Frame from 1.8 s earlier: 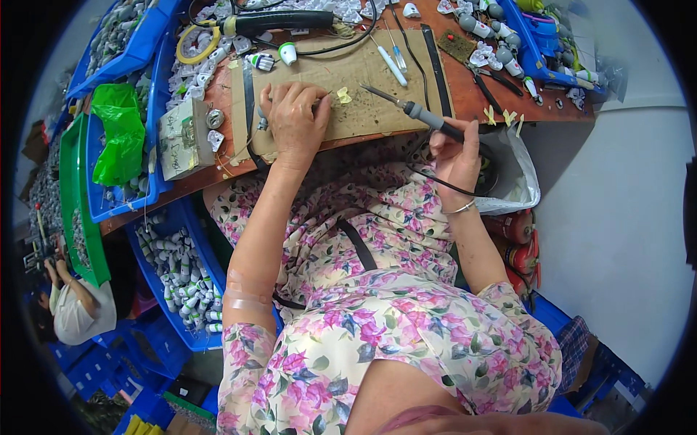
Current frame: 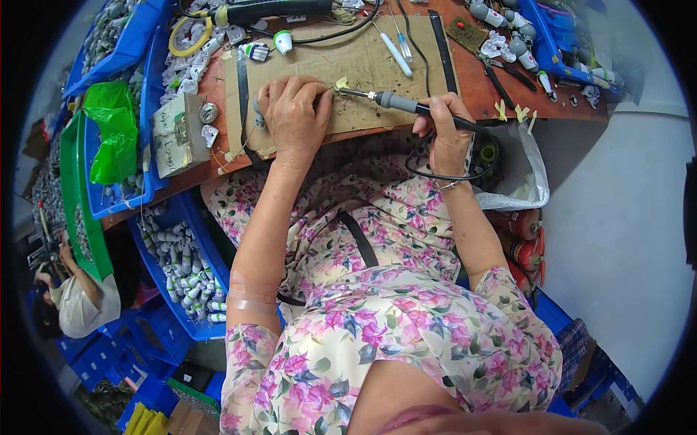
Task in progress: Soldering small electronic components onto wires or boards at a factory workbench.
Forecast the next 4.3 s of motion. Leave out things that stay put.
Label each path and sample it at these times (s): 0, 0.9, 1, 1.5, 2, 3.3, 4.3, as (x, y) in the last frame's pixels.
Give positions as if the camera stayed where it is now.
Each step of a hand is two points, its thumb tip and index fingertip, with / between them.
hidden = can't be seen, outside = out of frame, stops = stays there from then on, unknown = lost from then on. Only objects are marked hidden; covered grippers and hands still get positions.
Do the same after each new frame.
grey and black soldering iron: hidden (393, 128) (390, 130) (386, 132) (402, 122) (403, 118) (391, 132)

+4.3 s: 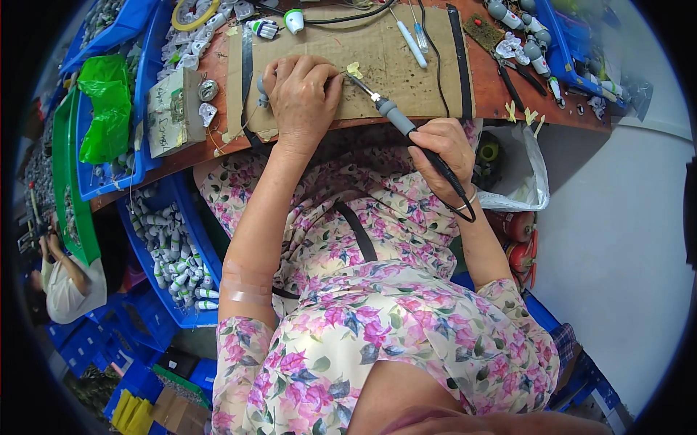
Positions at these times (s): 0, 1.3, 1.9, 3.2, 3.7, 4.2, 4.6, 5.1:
grey and black soldering iron: (402, 123) (402, 123) (404, 122) (413, 105) (411, 105) (419, 104) (426, 71) (408, 56)
right hand: (411, 145)/(416, 134) (414, 147)/(418, 135) (416, 146)/(420, 135) (440, 115)/(435, 117) (437, 116)/(434, 116) (446, 116)/(441, 115) (444, 104)/(439, 88) (399, 94)/(406, 74)

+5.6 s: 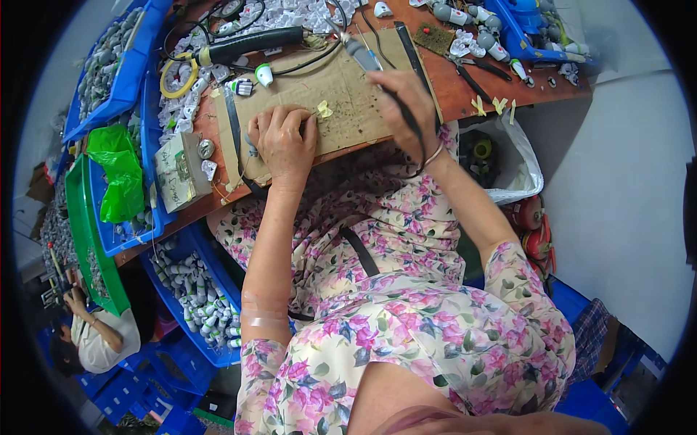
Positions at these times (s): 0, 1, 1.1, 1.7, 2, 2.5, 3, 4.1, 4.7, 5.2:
grey and black soldering iron: (368, 63) (343, 70) (343, 70) (359, 68) (301, 95) (259, 88) (258, 87) (259, 86) (388, 69) (371, 139)
right hand: (379, 96)/(379, 78) (347, 116)/(342, 108) (347, 117)/(342, 108) (352, 118)/(351, 92) (340, 105)/(329, 96) (285, 76)/(281, 79) (283, 73)/(281, 79) (289, 69)/(283, 76) (424, 81)/(413, 76) (399, 165)/(388, 151)

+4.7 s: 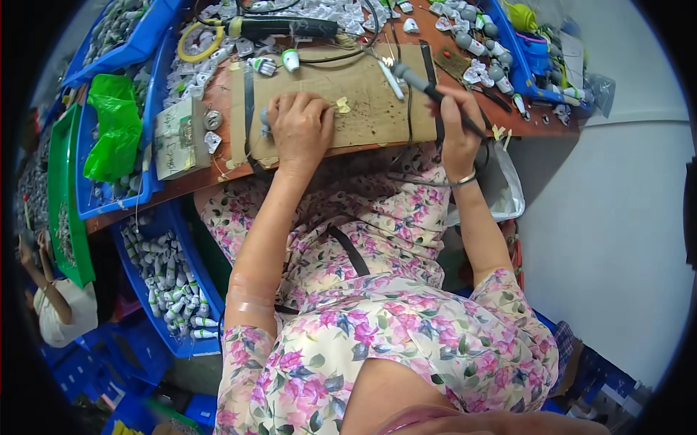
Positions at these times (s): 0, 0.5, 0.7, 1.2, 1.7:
grey and black soldering iron: (415, 80) (386, 140) (385, 144) stops
right hand: (445, 98)/(435, 91) (406, 169)/(402, 154) (406, 172)/(400, 159) stops

